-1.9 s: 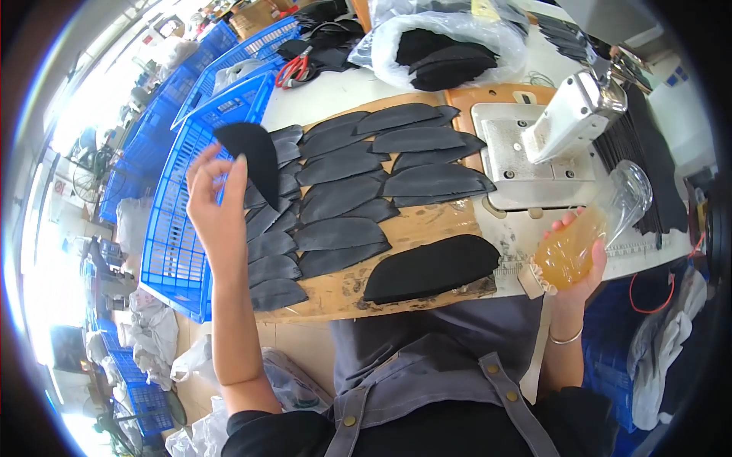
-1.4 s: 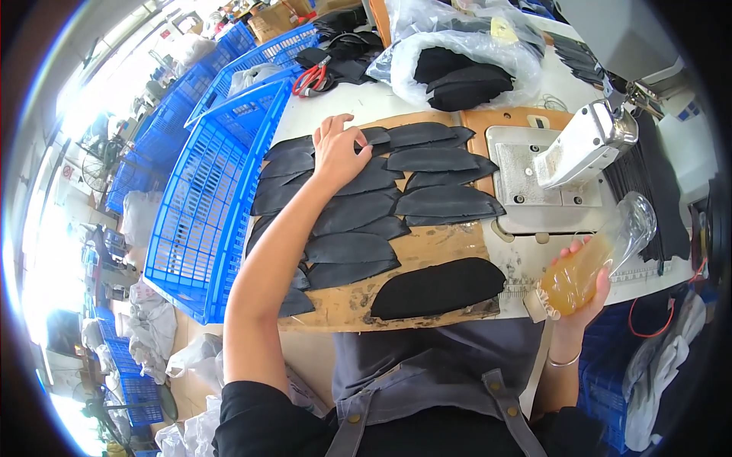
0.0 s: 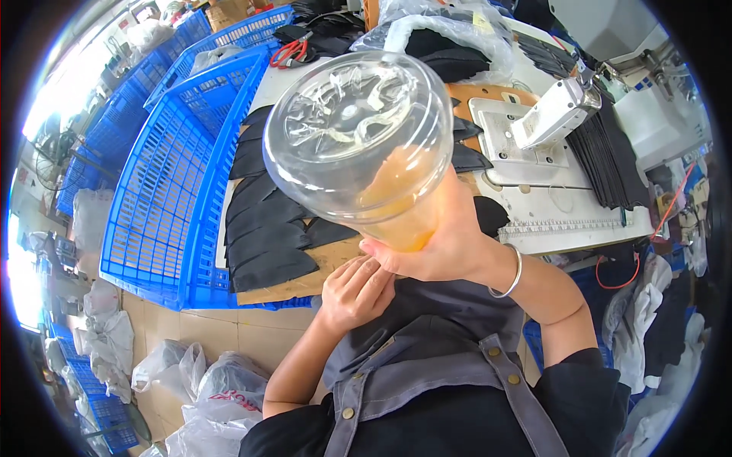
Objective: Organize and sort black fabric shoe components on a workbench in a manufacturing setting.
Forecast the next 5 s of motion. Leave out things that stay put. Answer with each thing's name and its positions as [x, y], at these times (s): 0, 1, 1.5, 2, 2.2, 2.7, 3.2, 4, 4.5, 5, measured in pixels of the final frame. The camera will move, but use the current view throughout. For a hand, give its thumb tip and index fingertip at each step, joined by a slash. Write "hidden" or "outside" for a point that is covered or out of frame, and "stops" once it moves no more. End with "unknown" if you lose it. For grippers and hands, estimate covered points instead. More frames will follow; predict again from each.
clear plastic bottle of amber glue: [375, 154] [515, 146] [559, 184] [581, 203] [577, 201] [575, 201] [577, 205] [580, 203] [467, 130] [409, 139]
black curved fabric piece: [489, 214] [489, 214] [489, 214] [489, 214] [505, 205] [461, 212] [262, 94] [272, 125] stops
left hand: [383, 275]/[391, 259] [379, 273]/[393, 256] [381, 273]/[390, 259] [480, 245]/[477, 219] [477, 235]/[467, 208] [463, 218]/[451, 203] [287, 98]/[275, 101] [380, 226]/[379, 205] [390, 266]/[394, 256] [390, 267]/[395, 256]
right hand: [371, 244]/[396, 157] [438, 215]/[489, 141] [490, 232]/[513, 189] [585, 203]/[567, 187] [582, 204]/[561, 188] [579, 205]/[563, 186] [584, 208]/[568, 189] [587, 205]/[572, 185] [415, 218]/[453, 130] [380, 234]/[403, 156]

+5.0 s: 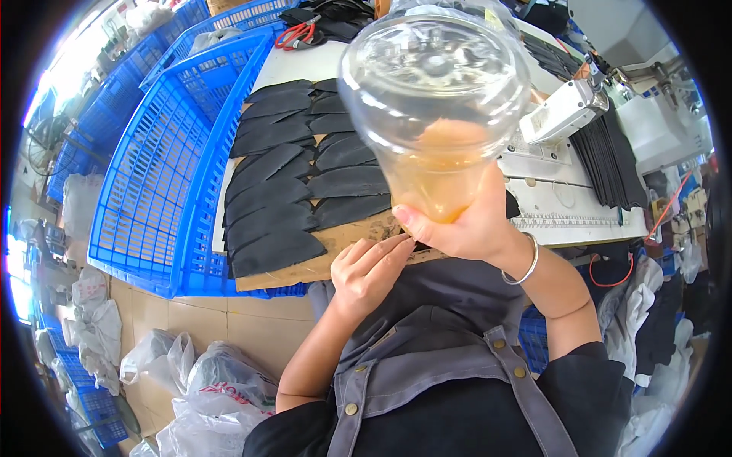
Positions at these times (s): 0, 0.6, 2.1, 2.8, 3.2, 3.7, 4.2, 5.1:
clear plastic bottle of amber glue: [437, 120] [532, 136] [607, 195] [577, 199] [582, 200] [565, 202] [562, 196] [597, 179]
black curved fabric piece: [457, 228] [457, 228] [457, 228] [464, 207] [448, 206] [437, 183] [345, 98] [349, 104]
left hand: [398, 254]/[406, 242] [398, 252]/[409, 240] [424, 245]/[412, 237] [483, 216]/[477, 202] [461, 204]/[457, 198] [436, 174]/[427, 171] [344, 107]/[338, 106] [403, 247]/[409, 223]
right hand: [400, 216]/[430, 136] [468, 183]/[516, 130] [590, 195]/[601, 178] [583, 204]/[564, 180] [598, 214]/[572, 184] [589, 228]/[540, 186] [589, 210]/[542, 176] [601, 200]/[579, 153]

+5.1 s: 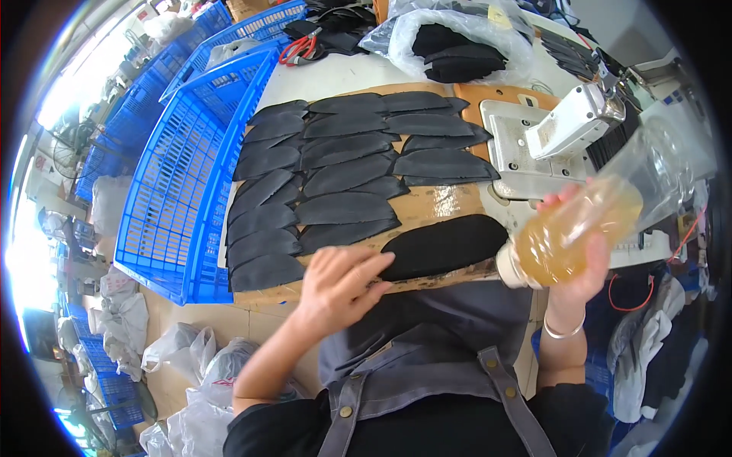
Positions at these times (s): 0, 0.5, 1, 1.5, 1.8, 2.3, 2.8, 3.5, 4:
clear plastic bottle of amber glue: [600, 211] [353, 168] [442, 148] [608, 220] [373, 206] [622, 220] [587, 218] [584, 220] [580, 229]
black curved fabric piece: [444, 246] [444, 246] [444, 246] [444, 246] [444, 246] [444, 246] [444, 246] [437, 237] [429, 236]
left hand: [382, 276]/[384, 255] [382, 281]/[380, 272] [381, 277]/[383, 271] [383, 274]/[380, 272] [371, 274]/[374, 271] [384, 281]/[374, 273] [462, 262]/[462, 228] [457, 252]/[447, 229] [456, 238]/[451, 228]
right hand: [600, 240]/[583, 176] [343, 265]/[370, 178] [400, 235]/[436, 161] [537, 236]/[594, 181] [362, 284]/[386, 203] [571, 223]/[607, 199] [593, 225]/[574, 202] [590, 223]/[568, 201] [604, 256]/[559, 203]

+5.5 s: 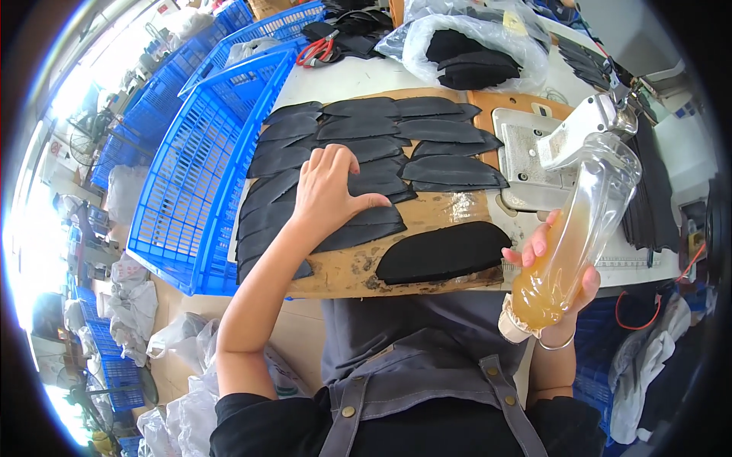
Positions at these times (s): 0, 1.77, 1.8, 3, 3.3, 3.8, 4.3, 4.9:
clear plastic bottle of amber glue: [570, 238] [611, 225] [596, 222] [619, 252] [543, 263] [557, 318] [609, 309] [611, 294]
black curved fabric piece: [444, 251] [444, 251] [444, 251] [444, 251] [444, 251] [444, 251] [455, 254] [459, 242]
left hand: [376, 194]/[354, 177] [382, 280]/[384, 274] [381, 280]/[383, 273] [388, 276]/[385, 275] [388, 277]/[385, 276] [383, 275]/[380, 275] [427, 286]/[415, 271] [457, 264]/[455, 215]
right hand: [598, 273]/[551, 214] [528, 233]/[591, 184] [504, 245]/[570, 184] [581, 266]/[630, 201] [441, 299]/[477, 225] [516, 297]/[542, 232] [570, 309]/[632, 261] [570, 303]/[628, 241]

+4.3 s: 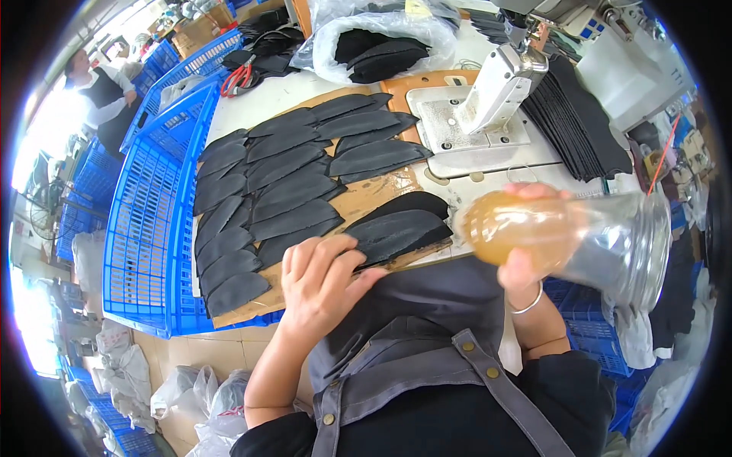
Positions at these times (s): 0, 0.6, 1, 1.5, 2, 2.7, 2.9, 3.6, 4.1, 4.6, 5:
clear plastic bottle of amber glue: [563, 240] [558, 224] [552, 224] [557, 222] [501, 144] [508, 138] [549, 145] [510, 140] [539, 141] [429, 110] [479, 107]
black curved fabric piece: [395, 235] [396, 224] [404, 220] [406, 219] [397, 222] stops
left hand: [375, 272]/[356, 259] [398, 243]/[380, 197] [400, 246]/[391, 194] [401, 237]/[395, 187] [354, 272]/[330, 248] [351, 271]/[341, 268] [348, 268]/[329, 264] [414, 230]/[397, 192] [413, 230]/[395, 188] [413, 233]/[394, 196] [411, 236]/[393, 195]
right hand: [519, 251]/[573, 188] [515, 245]/[561, 170] [503, 250]/[550, 172] [509, 246]/[554, 169] [430, 206]/[473, 121] [446, 190]/[482, 119] [492, 164]/[531, 123] [437, 195]/[471, 123] [475, 169]/[518, 119] [413, 178]/[426, 106] [446, 177]/[464, 111]

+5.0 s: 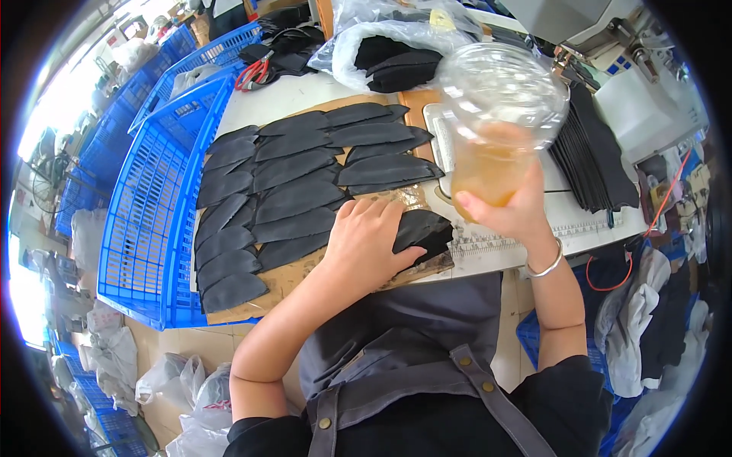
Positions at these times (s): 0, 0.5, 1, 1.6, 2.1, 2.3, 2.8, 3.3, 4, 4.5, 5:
clear plastic bottle of amber glue: [500, 131] [543, 193] [535, 204] [493, 220] [493, 219] [503, 219] [514, 217] [518, 213] [365, 157] [304, 177] [328, 150]
black curved fabric piece: [412, 233] [412, 233] [407, 230] [347, 203] [314, 204] [316, 202] [316, 200] [309, 206] stops
left hand: [417, 253]/[402, 209] [418, 248]/[404, 207] [413, 240]/[402, 209] [332, 202]/[326, 201] [310, 218]/[303, 216] [317, 223]/[304, 217] [315, 223]/[303, 213] [325, 246]/[301, 229] [344, 282]/[337, 275] [340, 285]/[339, 276] [340, 283]/[342, 272]
right hand: [459, 199]/[485, 134] [539, 220]/[530, 174] [531, 233]/[516, 187] [494, 275]/[457, 208] [497, 276]/[462, 205] [506, 278]/[471, 205] [516, 278]/[485, 198] [514, 269]/[491, 185] [314, 266]/[342, 165] [299, 267]/[312, 177] [321, 236]/[341, 162]

